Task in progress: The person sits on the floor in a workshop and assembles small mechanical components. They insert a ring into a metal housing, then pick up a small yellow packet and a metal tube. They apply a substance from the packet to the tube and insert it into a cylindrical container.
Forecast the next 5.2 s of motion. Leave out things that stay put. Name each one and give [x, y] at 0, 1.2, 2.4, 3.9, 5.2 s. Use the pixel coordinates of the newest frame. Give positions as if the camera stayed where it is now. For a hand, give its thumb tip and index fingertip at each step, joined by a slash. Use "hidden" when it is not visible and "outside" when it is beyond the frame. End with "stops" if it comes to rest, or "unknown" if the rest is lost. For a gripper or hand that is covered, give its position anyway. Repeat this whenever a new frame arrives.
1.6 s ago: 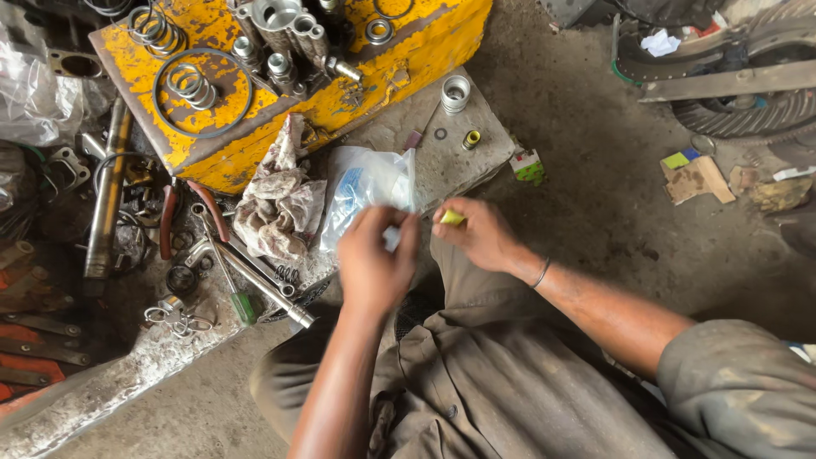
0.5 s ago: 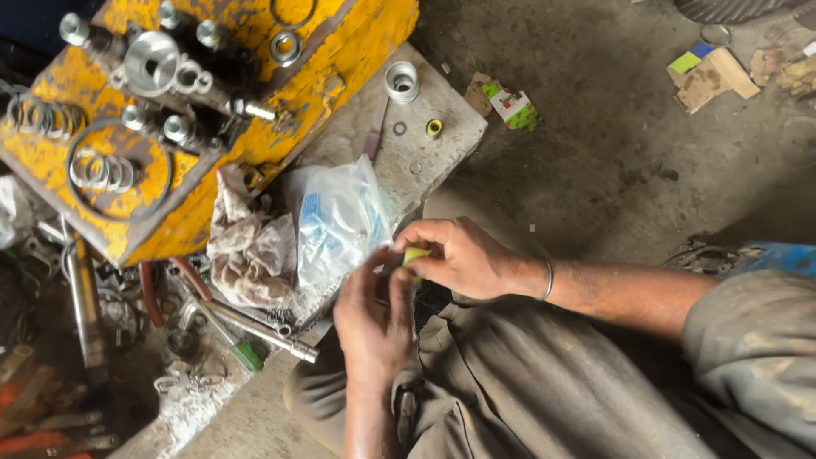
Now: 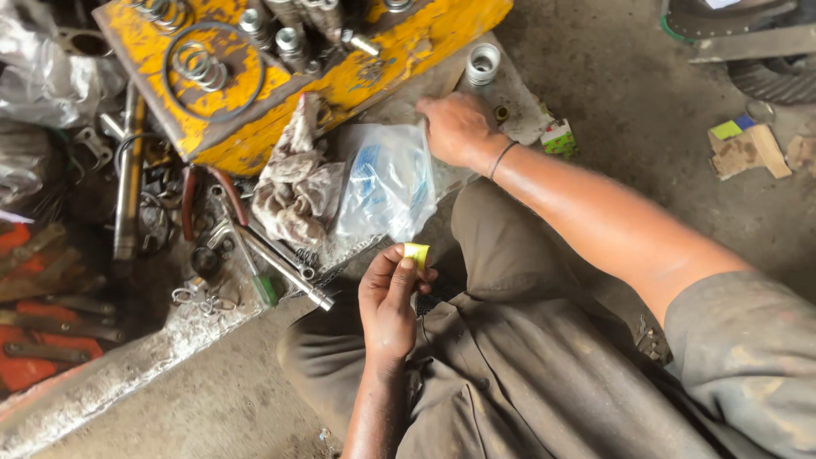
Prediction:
small yellow packet: [416, 255] [390, 284] [412, 283] [426, 181] [421, 181]
knife with purple handle: [437, 105] [397, 258] [421, 262] [439, 185] [437, 188]
left hand: [407, 261]/[414, 252] [398, 285]/[402, 277] [419, 279]/[423, 281] [429, 184]/[409, 165] [430, 183]/[413, 170]
right hand: [426, 119]/[423, 113] [422, 279]/[406, 268] [443, 267]/[434, 259] [452, 209]/[456, 202] [453, 211]/[458, 202]

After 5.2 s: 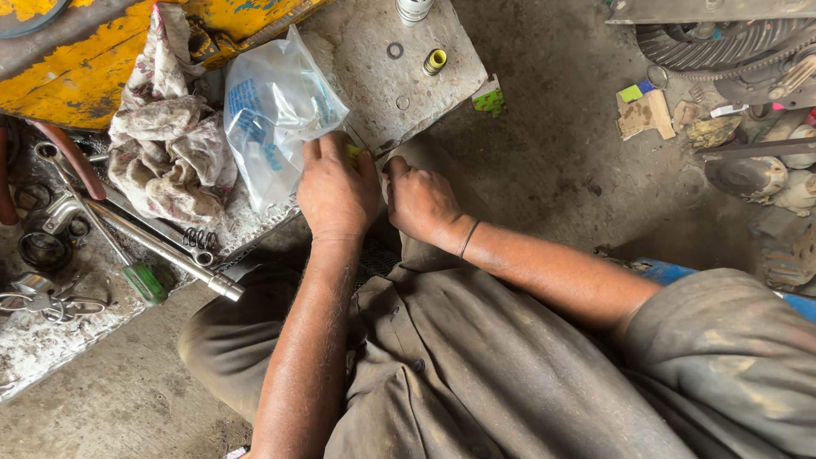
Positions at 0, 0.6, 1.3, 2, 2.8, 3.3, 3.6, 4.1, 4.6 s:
knife with purple handle: [372, 158] [371, 153] [370, 155] [371, 158] [369, 159] [383, 178] [375, 169] stops
left hand: [364, 155]/[342, 140] [362, 152]/[339, 141] [359, 150]/[337, 143] [352, 148]/[332, 141] stops
right hand: [393, 185]/[397, 175] [400, 192]/[398, 176] [401, 195]/[399, 180] [397, 189]/[404, 180] [401, 199]/[402, 182] [413, 204]/[414, 195] [405, 197]/[406, 190] [409, 196]/[407, 184] [401, 196]/[404, 188]

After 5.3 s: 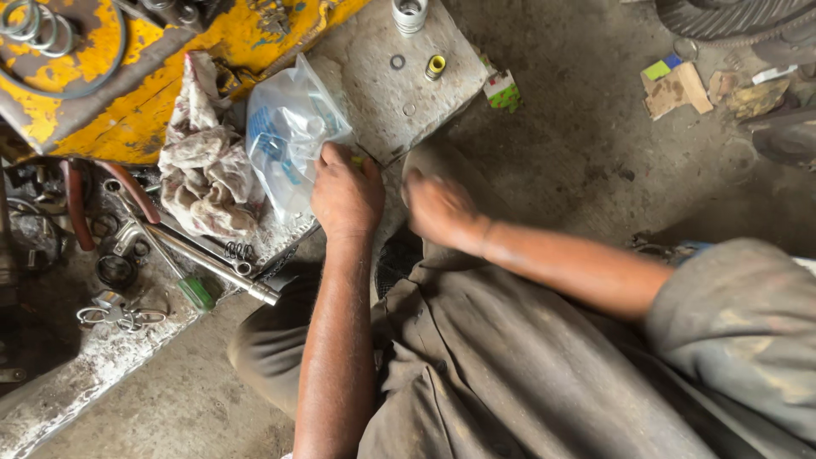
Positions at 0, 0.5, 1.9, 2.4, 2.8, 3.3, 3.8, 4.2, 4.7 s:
small yellow packet: [357, 159] [358, 160] [357, 165] [372, 199] [375, 266] [369, 291] [380, 322] [378, 334] [338, 324]
knife with purple handle: [388, 172] [388, 174] [416, 199] [416, 189] [374, 211] [348, 256] [384, 203] [221, 224] [154, 262]
left hand: [367, 159]/[341, 153] [368, 162]/[342, 155] [366, 164]/[342, 157] [362, 200]/[363, 195] [361, 269]/[360, 256] [355, 280]/[364, 270] [389, 322]/[384, 320] [388, 334]/[382, 332] [352, 324]/[338, 323]
right hand: [426, 203]/[423, 191] [419, 199]/[419, 186] [433, 215]/[439, 214] [422, 214]/[428, 210] [391, 251]/[388, 249] [374, 277]/[380, 273] [410, 212]/[414, 208] [215, 254]/[219, 247] [198, 201]/[189, 207]

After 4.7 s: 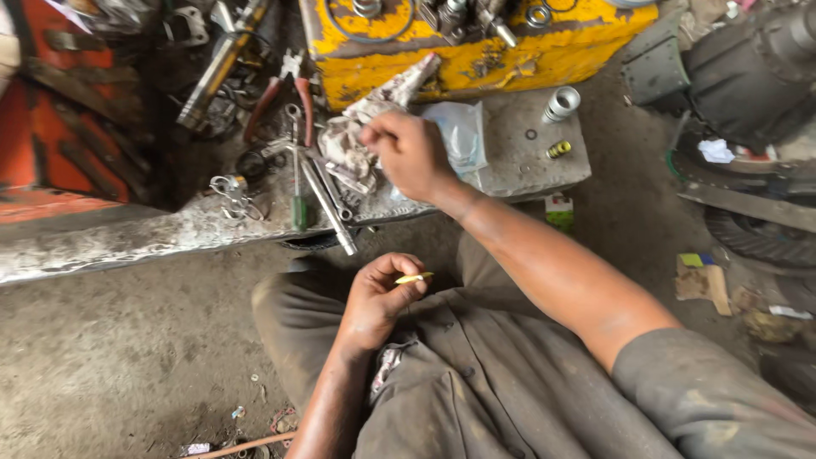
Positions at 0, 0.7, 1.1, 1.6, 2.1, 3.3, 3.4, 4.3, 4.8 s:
small yellow packet: [413, 278] [428, 248] [466, 237] [466, 239] [461, 237] [472, 231] [479, 217] [484, 175] [475, 172]
small round metal ring housing: [539, 17] [539, 17] [539, 17] [539, 17] [539, 17] [539, 17] [539, 17] [552, 29] [467, 236]
left hand: [424, 285]/[414, 276] [439, 254]/[434, 248] [458, 247]/[459, 239] [473, 243]/[472, 237] [468, 238]/[467, 238] [475, 231]/[474, 230] [479, 218]/[476, 218] [482, 179]/[479, 159] [457, 233]/[464, 209]
right hand: [379, 132]/[368, 134] [450, 266]/[446, 245] [468, 244]/[464, 234] [477, 244]/[470, 230] [471, 244]/[464, 232] [479, 242]/[487, 218] [489, 224]/[498, 200] [564, 37]/outside [472, 244]/[481, 206]

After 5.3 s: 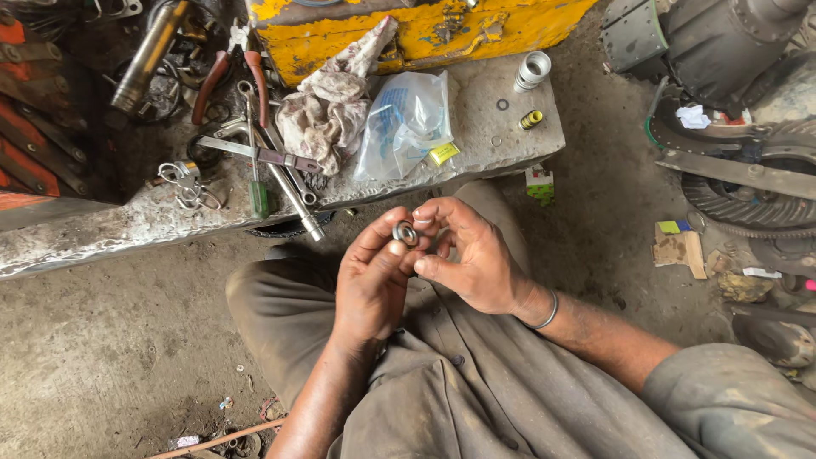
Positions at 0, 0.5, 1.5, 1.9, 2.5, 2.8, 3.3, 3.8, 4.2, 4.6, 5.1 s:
left hand: [397, 243]/[402, 215] [388, 233]/[404, 213] [396, 237]/[405, 218] [401, 248]/[402, 217] [412, 256]/[406, 206] [411, 256]/[401, 190] [419, 259]/[412, 201] [411, 261]/[391, 196] [397, 246]/[394, 205] [400, 258]/[396, 206] [401, 258]/[411, 217]
right hand: [420, 265]/[421, 216] [426, 295]/[410, 223] [426, 268]/[417, 235] [428, 269]/[421, 232] [432, 274]/[417, 231] [442, 265]/[433, 224] [431, 290]/[405, 242] [445, 288]/[410, 243] [431, 266]/[406, 232] [439, 261]/[426, 231] [467, 262]/[412, 243]

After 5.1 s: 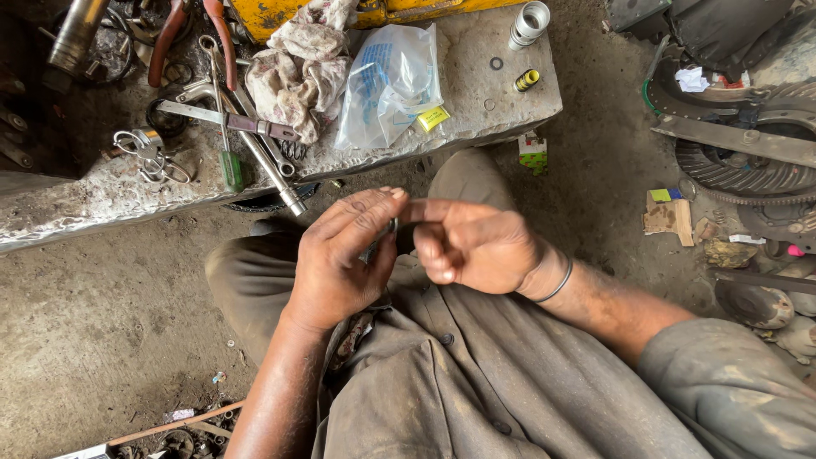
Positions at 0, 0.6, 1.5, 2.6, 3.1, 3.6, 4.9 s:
small yellow packet: [433, 117] [433, 117] [433, 117] [433, 117] [441, 117] [448, 188] [452, 140]
small round metal ring housing: [393, 226] [381, 216] [401, 221] [391, 222] [395, 225] [399, 226] [396, 246]
left hand: [388, 236]/[397, 190] [386, 240]/[367, 186] [403, 239]/[388, 185] [376, 231]/[380, 202] [387, 242]/[384, 206] [392, 241]/[392, 206] [385, 260]/[392, 231]
right hand: [459, 240]/[399, 220] [419, 273]/[392, 221] [422, 231]/[404, 203] [412, 216]/[402, 198] [434, 128]/[454, 109] [450, 191]/[444, 181] [453, 139]/[448, 125]

